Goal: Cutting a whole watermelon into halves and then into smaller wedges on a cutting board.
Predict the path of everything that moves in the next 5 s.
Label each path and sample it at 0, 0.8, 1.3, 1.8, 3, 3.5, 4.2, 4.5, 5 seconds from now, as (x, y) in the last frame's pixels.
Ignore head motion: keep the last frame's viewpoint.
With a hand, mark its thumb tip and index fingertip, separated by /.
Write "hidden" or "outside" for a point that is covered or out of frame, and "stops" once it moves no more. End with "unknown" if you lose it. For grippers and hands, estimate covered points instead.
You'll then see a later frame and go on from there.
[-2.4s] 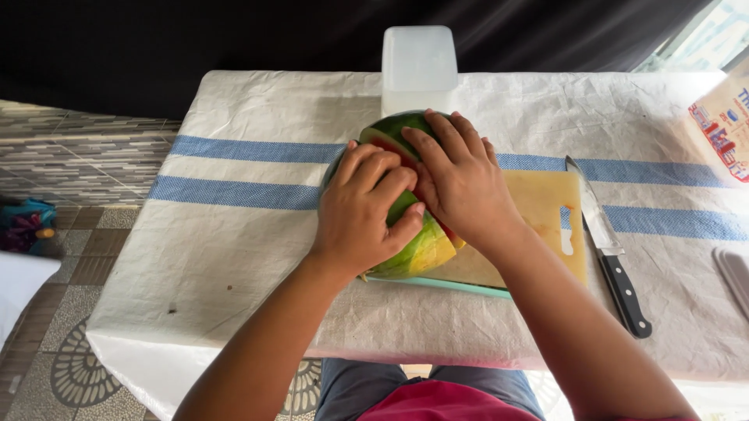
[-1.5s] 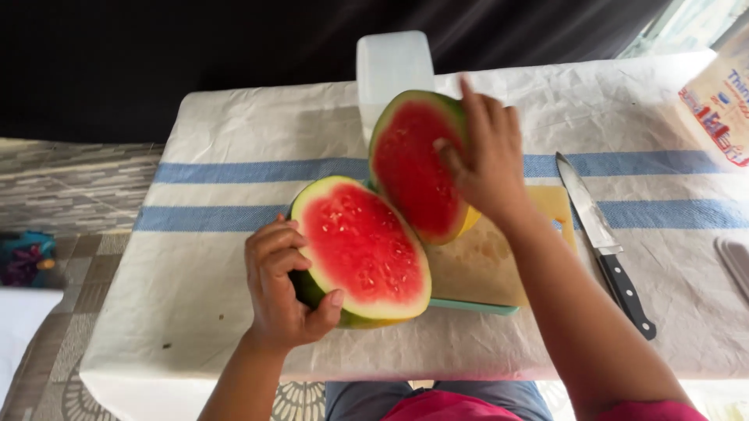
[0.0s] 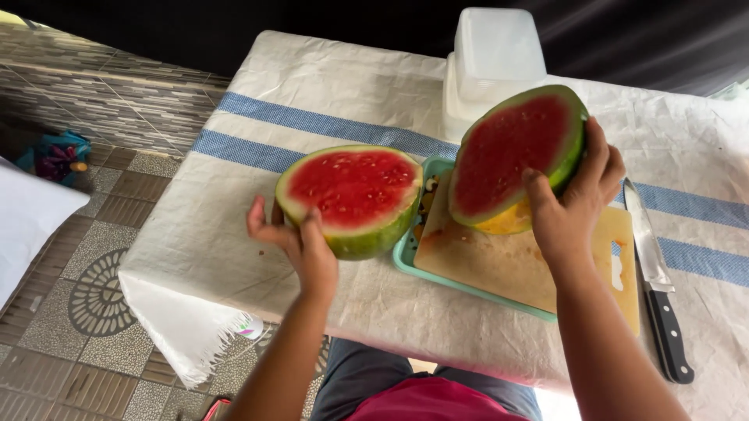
watermelon half: (350, 199) (341, 165) (323, 166) stops
watermelon piece with yellow-patched rind: (517, 159) (556, 186) (570, 192) (586, 196) (598, 242) (597, 245) (610, 247) (589, 221) (558, 215)
tan plastic cutting board: (527, 251) (527, 251) (527, 251) (527, 251) (527, 251) (506, 247) (508, 242) (496, 240) (479, 246)
left hand: (313, 214)/(261, 203) (277, 154)/(273, 154) (256, 129)/(257, 124) (477, 146)/(482, 149) (513, 208)/(505, 252) (496, 203)/(482, 197) (513, 222)/(464, 174) (496, 237)/(439, 190) (459, 225)/(409, 197)
right hand: (531, 179)/(589, 123) (568, 245)/(651, 205) (573, 256)/(662, 232) (597, 268)/(671, 239) (695, 248)/(670, 221) (706, 257)/(657, 234) (705, 267)/(675, 245) (685, 202)/(682, 220) (642, 177)/(632, 180)

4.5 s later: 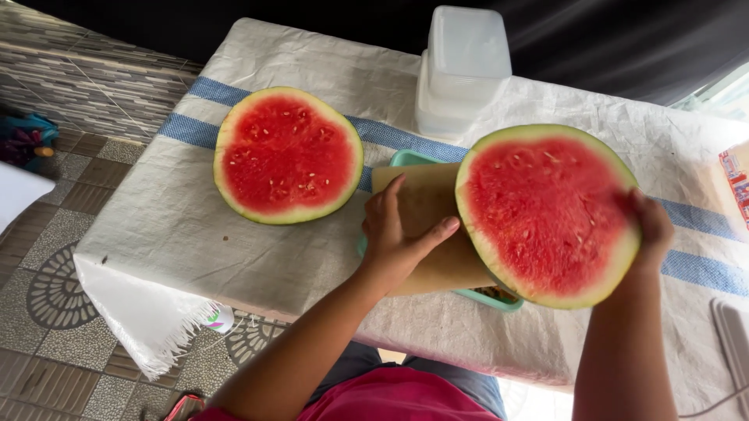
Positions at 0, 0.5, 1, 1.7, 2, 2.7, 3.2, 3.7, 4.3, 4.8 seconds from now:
watermelon piece with yellow-patched rind: (548, 215) (521, 209) (516, 204) (484, 193) (480, 193) (483, 195) (485, 197) (485, 196) (484, 191) (484, 188)
tan plastic cutting board: (456, 228) (441, 234) stops
black-handled kitchen knife: (609, 278) (609, 278) (609, 278) (609, 278) (605, 268) (570, 269) (571, 274) (555, 263) (532, 237) (531, 232)
left hand: (452, 222)/(404, 178) (417, 210)/(374, 184) (447, 161)/(446, 163) (396, 147)/(410, 150) (395, 132)/(410, 129) (410, 128)/(439, 142) (419, 129)/(438, 131) (419, 127)/(428, 129) (422, 121)/(425, 125) (413, 124)/(430, 143)
right hand: (634, 198)/(631, 216) (598, 174)/(589, 177) (591, 183)/(572, 184) (583, 246)/(609, 214) (598, 309)/(613, 275) (588, 323)/(595, 308) (587, 326)/(602, 323) (569, 317)/(590, 315) (546, 296)/(564, 297) (554, 290)/(558, 276)

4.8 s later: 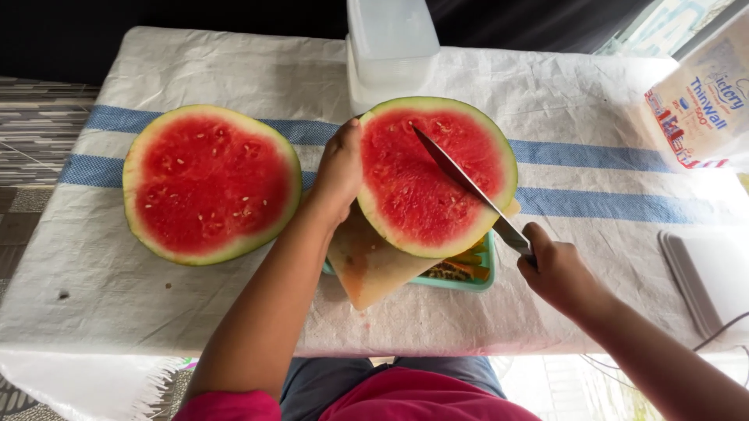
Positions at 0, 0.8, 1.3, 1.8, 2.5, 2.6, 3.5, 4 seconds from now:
watermelon piece with yellow-patched rind: (434, 177) (437, 175) (435, 175) (421, 164) (426, 159) (442, 165) (460, 187) (453, 178)
black-handled kitchen knife: (489, 210) (492, 228) (487, 231) (475, 219) (480, 206) (502, 209) (518, 235) (508, 227)
left hand: (347, 123)/(370, 139) (356, 117)/(374, 121) (357, 118)/(373, 119) (333, 125)/(355, 135) (349, 132)/(365, 143) (352, 150)/(371, 162) (383, 115)/(387, 135) (383, 121)/(377, 133)
right hand: (522, 260)/(523, 245) (511, 257)/(513, 241) (498, 255)/(499, 239) (493, 246)/(493, 230) (510, 237)/(507, 215) (547, 236)/(534, 219) (550, 261)/(539, 253) (531, 252)/(520, 227)

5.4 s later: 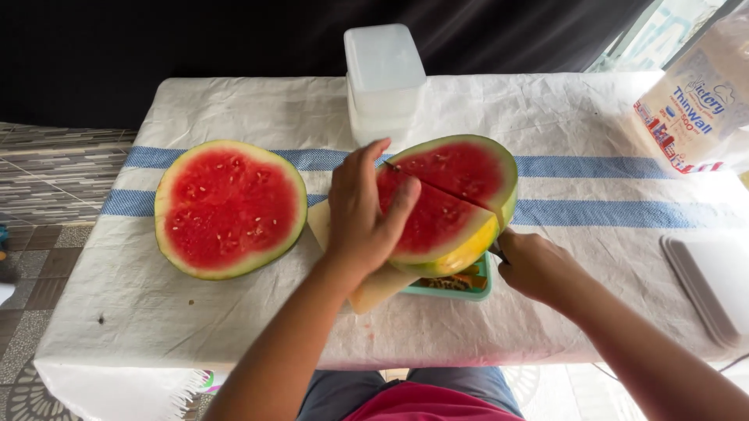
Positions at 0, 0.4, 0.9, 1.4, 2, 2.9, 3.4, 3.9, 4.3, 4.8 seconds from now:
watermelon piece with yellow-patched rind: (445, 201) (463, 214) (454, 202) (422, 207) (417, 197) (419, 195) (419, 197) (419, 199) (417, 200) (412, 197)
black-handled kitchen knife: (491, 246) (503, 261) (617, 199) (554, 196) (512, 226) (539, 280) (538, 284) (526, 279) (502, 267) (491, 256)
left hand: (417, 184)/(388, 143) (470, 297)/(431, 188) (417, 242)/(372, 165) (368, 227)/(338, 199) (359, 157)/(366, 145) (348, 168)/(358, 148) (347, 171)/(360, 146) (344, 176)/(355, 151) (342, 178)/(353, 154) (337, 176)/(347, 154)
right hand: (507, 262)/(502, 252) (511, 290)/(520, 286) (583, 274)/(581, 255) (511, 271)/(521, 264) (514, 289)/(514, 277) (572, 338)/(598, 344) (572, 337)/(586, 330) (555, 327)/(576, 323) (532, 316)/(556, 309) (525, 302)/(549, 297)

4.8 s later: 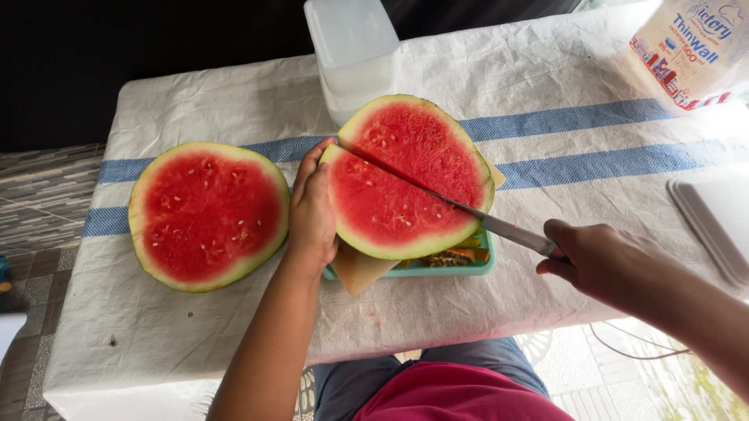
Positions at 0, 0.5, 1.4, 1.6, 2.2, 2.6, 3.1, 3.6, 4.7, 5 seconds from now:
watermelon piece with yellow-patched rind: (406, 177) (429, 149) stops
watermelon quarter wedge: hidden (387, 219) (386, 237) (386, 237) (388, 239) (382, 244) (380, 247) (145, 395) (97, 304) (96, 312)
black-handled kitchen knife: (497, 227) (473, 239) (456, 219) (472, 214) (449, 216) (462, 221) (472, 208) (180, 364) (544, 135) (570, 111)
left hand: (323, 165)/(330, 139) (313, 179)/(320, 151) (297, 219)/(299, 191) (296, 223)/(298, 193) (300, 223)/(304, 192) (297, 229)/(297, 196) (279, 243)/(298, 214) outside/(41, 394) outside/(31, 280) outside
right hand: (538, 271)/(563, 263) (471, 250)/(480, 228) (478, 258)/(502, 248) (495, 259)/(518, 250) (472, 251)/(495, 244) (470, 261)/(475, 237) (469, 286)/(456, 262) (250, 420)/(227, 403) (519, 214)/(505, 210) (541, 173)/(535, 158)

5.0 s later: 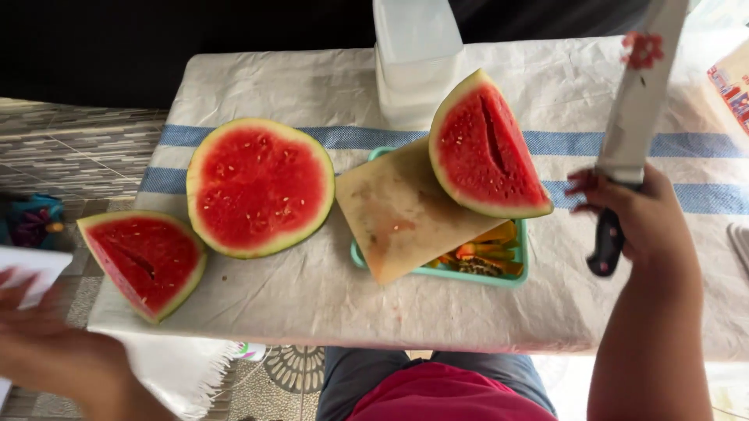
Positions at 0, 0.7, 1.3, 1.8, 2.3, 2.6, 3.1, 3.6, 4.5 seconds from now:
watermelon piece with yellow-patched rind: (485, 149) (473, 150) (485, 159) (425, 184) (416, 178) (416, 178) (413, 176) (412, 174) (417, 169)
black-handled kitchen knife: (628, 134) (578, 129) (618, 111) (554, 118) (513, 195) (511, 200) (503, 194) (490, 186) (480, 184)
left hand: outside/(9, 276) (459, 202)/(455, 204) (402, 158)/(401, 156) (358, 203)/(356, 183) (373, 202)/(359, 177) (379, 206)/(360, 177) (381, 203)/(361, 171) (384, 201)/(366, 173) (400, 204)/(372, 173)
right hand: (586, 194)/(583, 178) (545, 180)/(551, 159) (560, 177)/(572, 165) (516, 191)/(523, 185) (531, 244)/(552, 245) (534, 246)/(550, 247) (534, 242)/(552, 243) (521, 225)/(539, 226) (510, 204)/(503, 188)

